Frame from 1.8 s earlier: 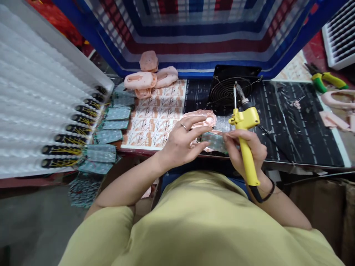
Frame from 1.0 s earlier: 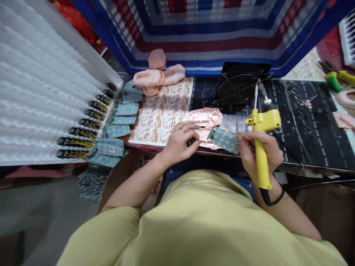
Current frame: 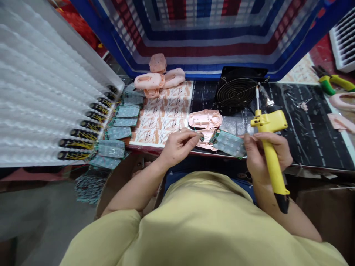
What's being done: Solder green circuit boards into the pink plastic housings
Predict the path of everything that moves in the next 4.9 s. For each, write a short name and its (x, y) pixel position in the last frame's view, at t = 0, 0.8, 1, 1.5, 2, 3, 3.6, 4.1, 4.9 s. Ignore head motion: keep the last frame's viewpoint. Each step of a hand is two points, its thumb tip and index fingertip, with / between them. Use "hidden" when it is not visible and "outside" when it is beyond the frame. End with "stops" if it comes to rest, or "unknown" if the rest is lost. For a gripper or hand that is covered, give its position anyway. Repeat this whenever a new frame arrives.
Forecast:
yellow soldering gun: (270, 143) (263, 147) (274, 154) (246, 148) (254, 155) (273, 171) (272, 164) (269, 161) (254, 149)
green circuit board with wired speaker: (229, 143) (181, 148) (184, 151) (188, 154) (195, 156) (195, 158) (196, 156) (196, 156) (196, 160)
left hand: (199, 138)/(202, 139) (201, 122)/(196, 126) (207, 137)/(207, 139) (207, 138)/(207, 140) (207, 139)/(206, 142) (211, 140)/(206, 142) (206, 135)/(206, 139) (207, 135)/(206, 139) (209, 138)/(207, 140)
right hand: (242, 140)/(253, 138) (237, 149)/(245, 147) (247, 155)/(252, 152) (231, 153)/(232, 148) unknown

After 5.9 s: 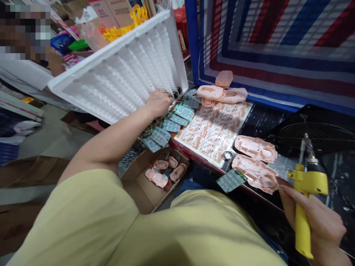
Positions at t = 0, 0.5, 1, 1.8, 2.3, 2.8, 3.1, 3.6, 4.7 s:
yellow soldering gun: (305, 196) (310, 190) (321, 199) (334, 199) outside outside (347, 204) (351, 200) outside
green circuit board with wired speaker: hidden (240, 133) (274, 171) (225, 148) hidden hidden hidden hidden hidden
left hand: (171, 105)/(171, 108) (227, 127)/(217, 126) (270, 168)/(268, 153) (257, 140)/(253, 140) (260, 146)/(258, 147) (261, 144)/(259, 146) (261, 144)/(259, 145) (259, 144)/(258, 145) (265, 142)/(262, 143)
right hand: (282, 187)/(286, 186) (257, 186)/(274, 183) (277, 184)/(292, 187) (288, 188)/(303, 189) (338, 230)/outside (324, 200)/(351, 193) (318, 193)/(334, 192) (318, 193)/(333, 189) (326, 203)/(353, 208)

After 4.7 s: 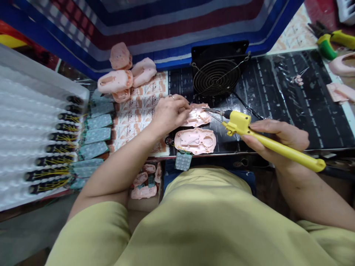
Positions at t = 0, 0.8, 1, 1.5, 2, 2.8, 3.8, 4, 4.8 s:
yellow soldering gun: (260, 137) (245, 142) (249, 140) (253, 138) (251, 135) (257, 137) (255, 125) (254, 125) (259, 125)
left hand: (188, 111)/(189, 112) (191, 116)/(190, 119) (193, 117)/(190, 119) (191, 117)/(189, 119) (191, 112)/(191, 114) (187, 111)/(188, 113) (191, 113)/(190, 114) stops
right hand: (238, 137)/(249, 130) (228, 144)/(235, 141) (232, 143)/(240, 140) (234, 136)/(246, 118) (233, 135)/(241, 119) (238, 135)/(247, 119) (236, 130)/(245, 123) (236, 130)/(243, 123) (240, 129)/(247, 124)

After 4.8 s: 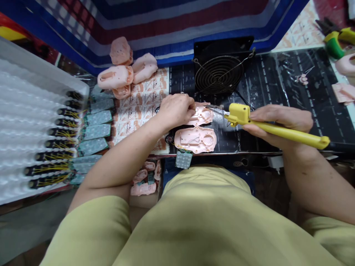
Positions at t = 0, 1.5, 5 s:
yellow soldering gun: (262, 125) (270, 121) hidden
left hand: (191, 111)/(192, 112) (190, 111)/(193, 112) (132, 86)/(118, 62)
right hand: (242, 128)/(250, 123) (246, 125)/(254, 104) unknown

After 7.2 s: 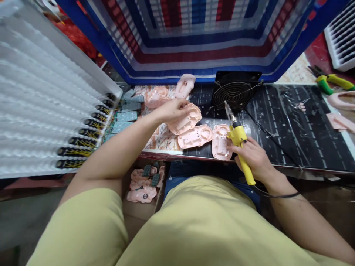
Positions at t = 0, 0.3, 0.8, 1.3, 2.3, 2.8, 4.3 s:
yellow soldering gun: (240, 148) (239, 150) (243, 150) (223, 151) (238, 148) (234, 142) (259, 152)
green circuit board with wired speaker: hidden hidden hidden hidden hidden (157, 120) (183, 151)
pink plastic housing: (185, 119) (192, 118) (193, 110) stops
pink plastic housing: (222, 142) (221, 144) (223, 147) (206, 151) (210, 147) stops
pink plastic housing: (195, 137) (195, 137) (203, 130) (201, 129) (202, 126) stops
left hand: (192, 109)/(190, 110) (197, 112)/(195, 104) (201, 135)/(206, 121) (195, 133)/(199, 121) (100, 126)/(105, 131) (140, 118)/(142, 122) (201, 127)/(198, 129)
right hand: (236, 152)/(229, 150) (233, 155)/(227, 153) (230, 160)/(230, 151) (211, 160)/(210, 152) (227, 148)/(225, 147) (215, 153)/(216, 142) (235, 155)/(240, 155)

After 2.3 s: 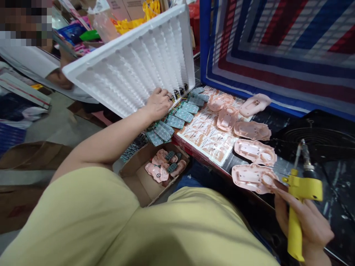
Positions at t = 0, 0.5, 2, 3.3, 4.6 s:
yellow soldering gun: (298, 201) (308, 194) (347, 232) hidden outside
green circuit board with wired speaker: hidden (229, 124) (249, 170) (226, 148) hidden
left hand: (171, 103)/(170, 109) (220, 117)/(213, 119) (291, 161)/(271, 156) (253, 169)/(250, 170) (258, 172)/(254, 172)
right hand: (278, 189)/(279, 188) (265, 187)/(282, 181) (295, 208)/(313, 215) unknown

